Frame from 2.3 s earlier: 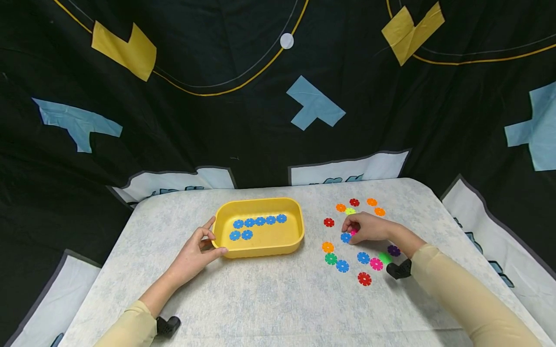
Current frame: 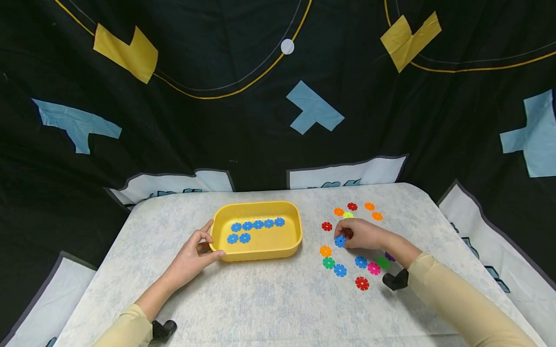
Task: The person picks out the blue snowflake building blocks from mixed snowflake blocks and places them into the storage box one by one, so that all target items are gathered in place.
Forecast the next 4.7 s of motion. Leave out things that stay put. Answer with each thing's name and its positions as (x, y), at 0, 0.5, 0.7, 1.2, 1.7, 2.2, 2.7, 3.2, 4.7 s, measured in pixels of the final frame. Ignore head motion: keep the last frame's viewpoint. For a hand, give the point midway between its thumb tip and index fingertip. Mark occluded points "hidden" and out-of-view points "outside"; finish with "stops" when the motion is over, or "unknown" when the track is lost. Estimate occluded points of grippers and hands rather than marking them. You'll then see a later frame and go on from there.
blue snowflake block: (340, 241) (340, 240) (340, 240) (341, 240) (340, 240) (340, 239) (340, 236) (340, 228) (324, 205)
right hand: (333, 241) (333, 240) (333, 240) (333, 239) (333, 239) (333, 239) (333, 234) (332, 227) (317, 203)

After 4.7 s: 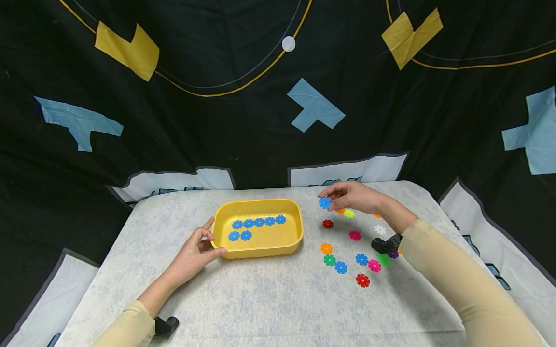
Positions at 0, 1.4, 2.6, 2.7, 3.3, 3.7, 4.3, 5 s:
blue snowflake block: (325, 202) (283, 204) (258, 224) (257, 227) (258, 233) stops
right hand: (318, 201) (277, 202) (252, 223) (252, 225) (254, 231) (253, 231) (256, 225) (263, 207)

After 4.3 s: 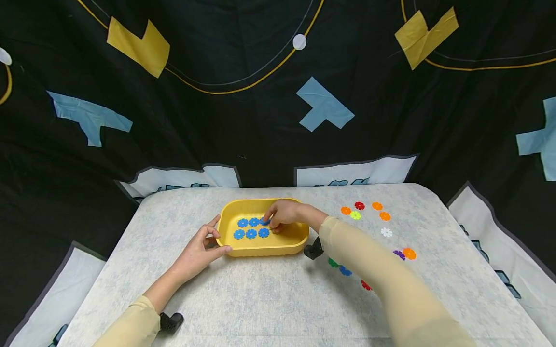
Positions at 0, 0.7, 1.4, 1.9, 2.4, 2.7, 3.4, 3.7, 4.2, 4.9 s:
right hand: (262, 224) (269, 206) (321, 201) (345, 225) (356, 244) (357, 255) (358, 260) stops

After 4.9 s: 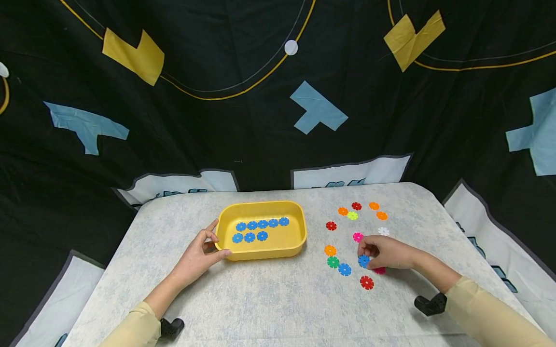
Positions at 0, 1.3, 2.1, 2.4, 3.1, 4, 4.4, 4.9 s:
blue snowflake block: (364, 260) (362, 260) (357, 246) (352, 237) (331, 214) (298, 209) (288, 211) (275, 217)
right hand: (355, 260) (354, 259) (350, 243) (346, 233) (323, 211) (292, 207) (281, 209) (269, 214)

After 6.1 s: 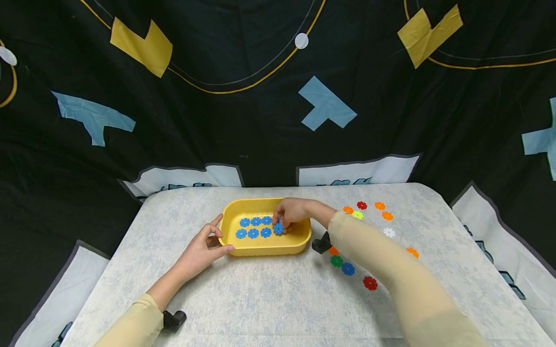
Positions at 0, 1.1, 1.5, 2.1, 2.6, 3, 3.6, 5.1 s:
right hand: (273, 226) (274, 225) (277, 217) (282, 209) (296, 202) (313, 207) (334, 222) (341, 266)

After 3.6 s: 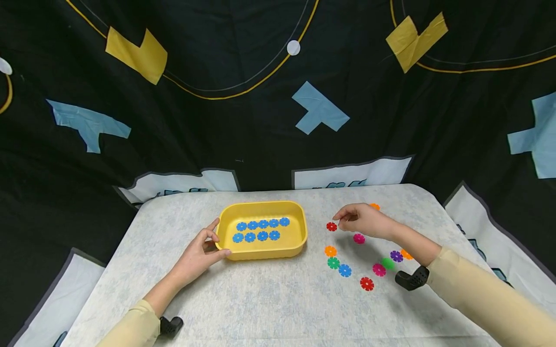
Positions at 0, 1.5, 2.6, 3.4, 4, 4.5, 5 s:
right hand: (329, 223) (337, 267) (338, 268) (336, 270) (334, 271) (333, 271) (333, 257)

